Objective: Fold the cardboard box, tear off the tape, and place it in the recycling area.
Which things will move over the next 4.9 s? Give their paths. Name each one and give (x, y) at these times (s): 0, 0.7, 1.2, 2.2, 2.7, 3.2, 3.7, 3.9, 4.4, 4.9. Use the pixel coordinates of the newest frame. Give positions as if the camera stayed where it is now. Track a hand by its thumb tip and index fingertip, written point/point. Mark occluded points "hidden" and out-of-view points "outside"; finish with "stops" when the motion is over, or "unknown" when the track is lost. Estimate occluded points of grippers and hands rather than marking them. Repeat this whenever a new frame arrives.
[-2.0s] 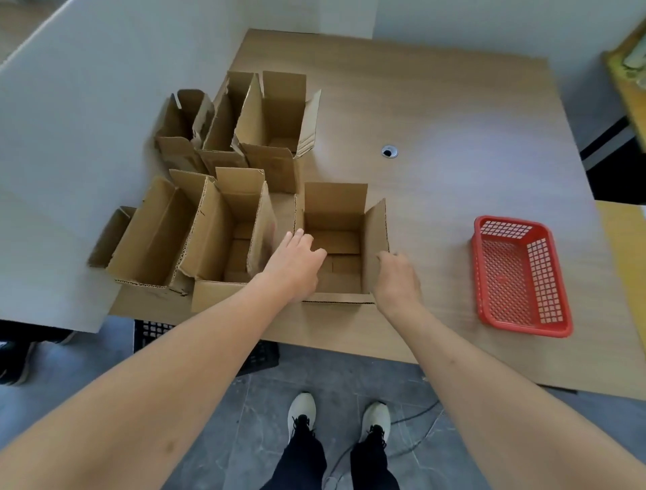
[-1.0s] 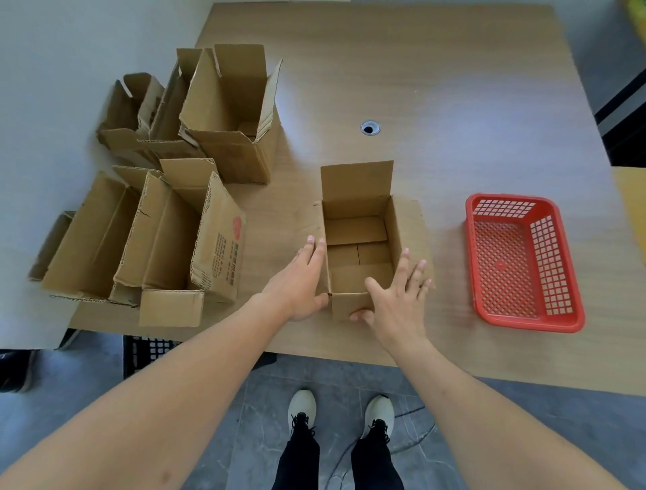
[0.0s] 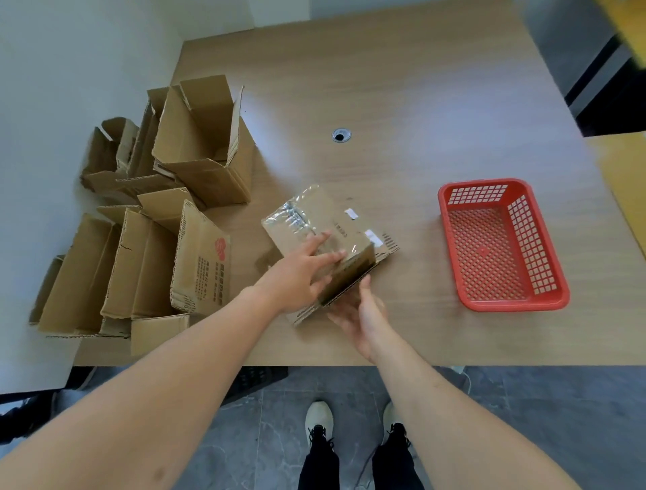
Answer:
small cardboard box with green print: (323, 242) (324, 246) (324, 247) (319, 246) (318, 250) (317, 250) (317, 252) stops
left hand: (326, 276)/(343, 252) (320, 291)/(339, 275) (345, 264)/(359, 244) (350, 260)/(359, 235) (353, 261)/(361, 237) (350, 258)/(356, 234) (353, 260)/(356, 236) (347, 258)/(355, 235) stops
right hand: (361, 276)/(338, 282) (378, 271)/(369, 261) (372, 271)/(370, 271) (383, 253)/(384, 255) (367, 252)/(378, 255) (372, 254)/(378, 252) (361, 252)/(371, 264) (361, 254)/(367, 262) (349, 260)/(357, 258) (362, 269)/(358, 267)

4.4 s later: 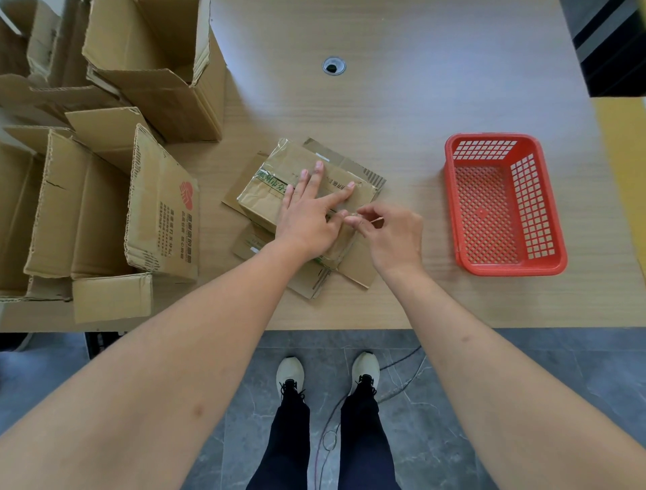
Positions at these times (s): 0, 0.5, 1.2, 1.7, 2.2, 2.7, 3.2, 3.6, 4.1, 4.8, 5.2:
small cardboard box with green print: (305, 206) (306, 209) (313, 212) (313, 211) (311, 207) (311, 200) (311, 200) (310, 200) (311, 199) (313, 194) (314, 193)
left hand: (343, 211)/(353, 185) (344, 210)/(354, 187) (348, 210)/(355, 185) (347, 221)/(351, 193) (350, 222)/(351, 188) (352, 213)/(353, 180) (340, 220)/(349, 184) (341, 223)/(352, 188) (342, 221)/(352, 187) (347, 212)/(353, 178) (348, 212)/(352, 177)
right hand: (348, 215)/(356, 213) (362, 227)/(358, 224) (378, 231)/(372, 230) (364, 208)/(376, 219) (363, 221)/(373, 220) (372, 229)/(364, 230) (358, 218)/(363, 197) (349, 213)/(356, 209) (368, 216)/(371, 209) (369, 216)/(368, 215) (372, 214)/(374, 215)

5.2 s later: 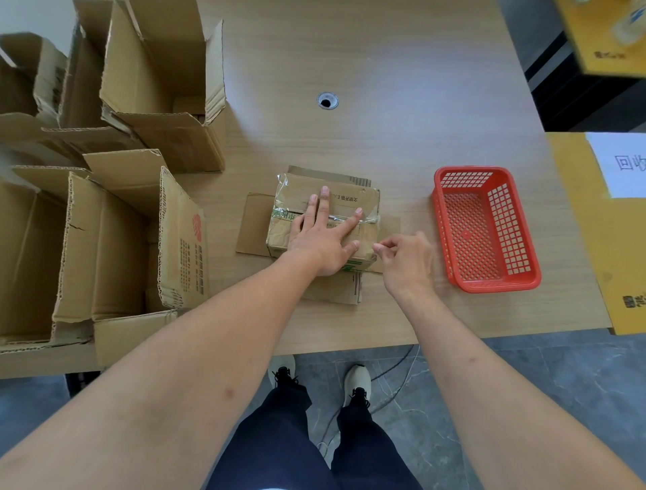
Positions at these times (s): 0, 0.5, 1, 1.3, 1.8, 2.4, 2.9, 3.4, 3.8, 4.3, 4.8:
small cardboard box with green print: (323, 223) (323, 224) (323, 223) (324, 224) (326, 218) (346, 227) (362, 222) (368, 216) (376, 218) (355, 229) (330, 217)
crumpled scrap of clear tape: (376, 250) (372, 252) (380, 253) (377, 254) (386, 264) (430, 241) (467, 228) (454, 249) stops
left hand: (356, 240)/(358, 208) (357, 241)/(358, 209) (358, 238)/(359, 206) (361, 239)/(361, 206) (360, 251)/(366, 215) (382, 259)/(386, 222) (412, 234)/(397, 220) (414, 224)/(401, 215) (397, 228)/(407, 207) (362, 229)/(370, 205) (345, 218)/(320, 190)
right hand: (379, 242)/(380, 243) (368, 263)/(376, 254) (379, 251)/(395, 237) (367, 261)/(382, 250) (389, 263)/(380, 280) (434, 245)/(425, 242) (484, 227)/(478, 225) (475, 224)/(471, 223) (442, 226)/(441, 224) (408, 213)/(409, 209) (374, 231)/(372, 222)

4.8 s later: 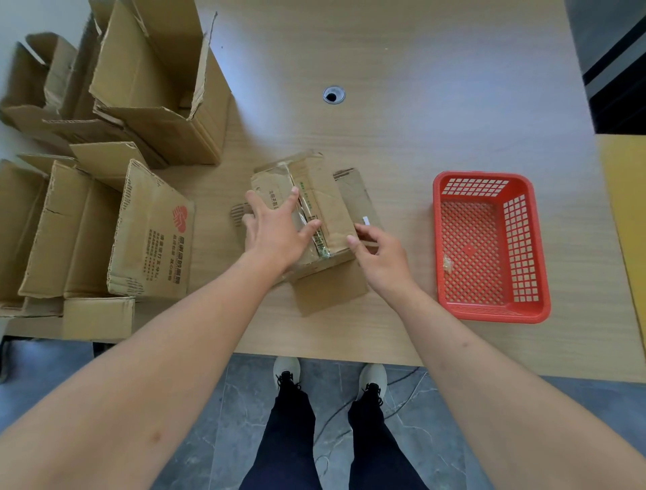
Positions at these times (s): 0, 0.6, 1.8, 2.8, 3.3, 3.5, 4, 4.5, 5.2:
small cardboard box with green print: (305, 219) (311, 224) (313, 224) (302, 205) stops
left hand: (319, 222)/(298, 189) (315, 246)/(331, 216) (313, 246)/(331, 216) (337, 238)/(323, 190) (337, 237)/(323, 190) (338, 236)/(323, 190) (338, 236)/(323, 190) (335, 235)/(324, 191) (330, 232)/(324, 191)
right hand: (348, 238)/(352, 227) (362, 233)/(367, 234) (329, 270)/(327, 281) (340, 248)/(345, 242) (341, 247)/(343, 246) (347, 243)/(339, 248) (337, 245)/(348, 245) (343, 254)/(354, 241) (337, 246)/(335, 247)

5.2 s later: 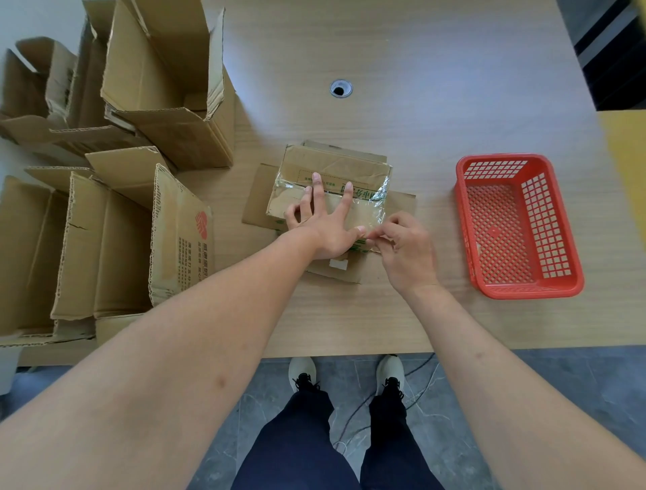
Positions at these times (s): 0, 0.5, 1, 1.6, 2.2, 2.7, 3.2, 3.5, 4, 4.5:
small cardboard box with green print: (329, 198) (329, 197) (329, 196) (337, 208) (341, 215) stops
strip of clear tape: (378, 220) (386, 218) (379, 206) (383, 226) (379, 229) (387, 232) stops
left hand: (363, 225)/(351, 184) (363, 226)/(351, 184) (365, 226)/(351, 184) (366, 243)/(357, 196) (368, 239)/(359, 204) (367, 242)/(359, 206) (368, 239)/(361, 206) (374, 242)/(382, 224) stops
right hand: (373, 238)/(371, 239) (401, 215)/(399, 215) (379, 226)/(380, 207) (385, 241)/(388, 234) (379, 255)/(377, 227) (381, 238)/(392, 234) (387, 241)/(397, 240) (388, 244)/(391, 235) (397, 236)/(397, 235) (408, 236)/(407, 235)

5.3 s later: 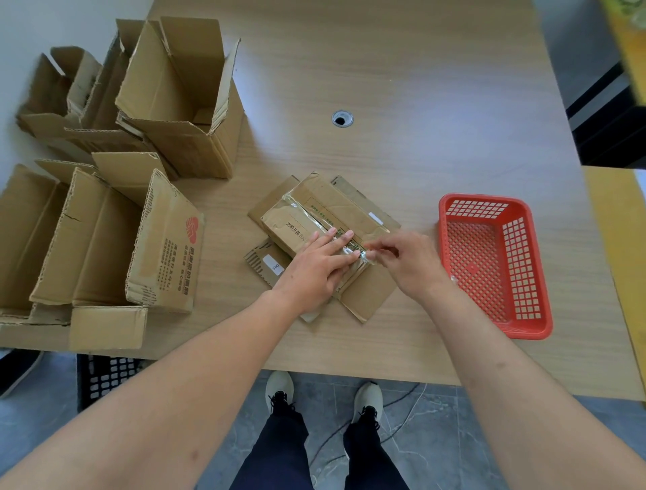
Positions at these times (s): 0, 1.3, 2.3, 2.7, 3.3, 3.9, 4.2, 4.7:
small cardboard box with green print: (323, 234) (323, 236) (323, 234) (323, 233) (323, 233) (325, 232) (329, 230) (342, 227)
strip of clear tape: (364, 255) (363, 257) (384, 247) (383, 237) (375, 245) (383, 236) (389, 236) (400, 224)
left hand: (345, 264)/(357, 251) (346, 265)/(353, 254) (358, 254)/(361, 230) (360, 250)/(361, 228) (366, 251)/(357, 215) (373, 253)/(358, 212) (376, 259)/(368, 212) (388, 257)/(381, 211)
right hand: (370, 255)/(365, 248) (366, 257)/(376, 242) (402, 242)/(400, 244) (384, 238)/(385, 220) (388, 250)/(376, 240) (388, 230)/(378, 239) (395, 237)/(392, 232) (407, 228)/(408, 225)

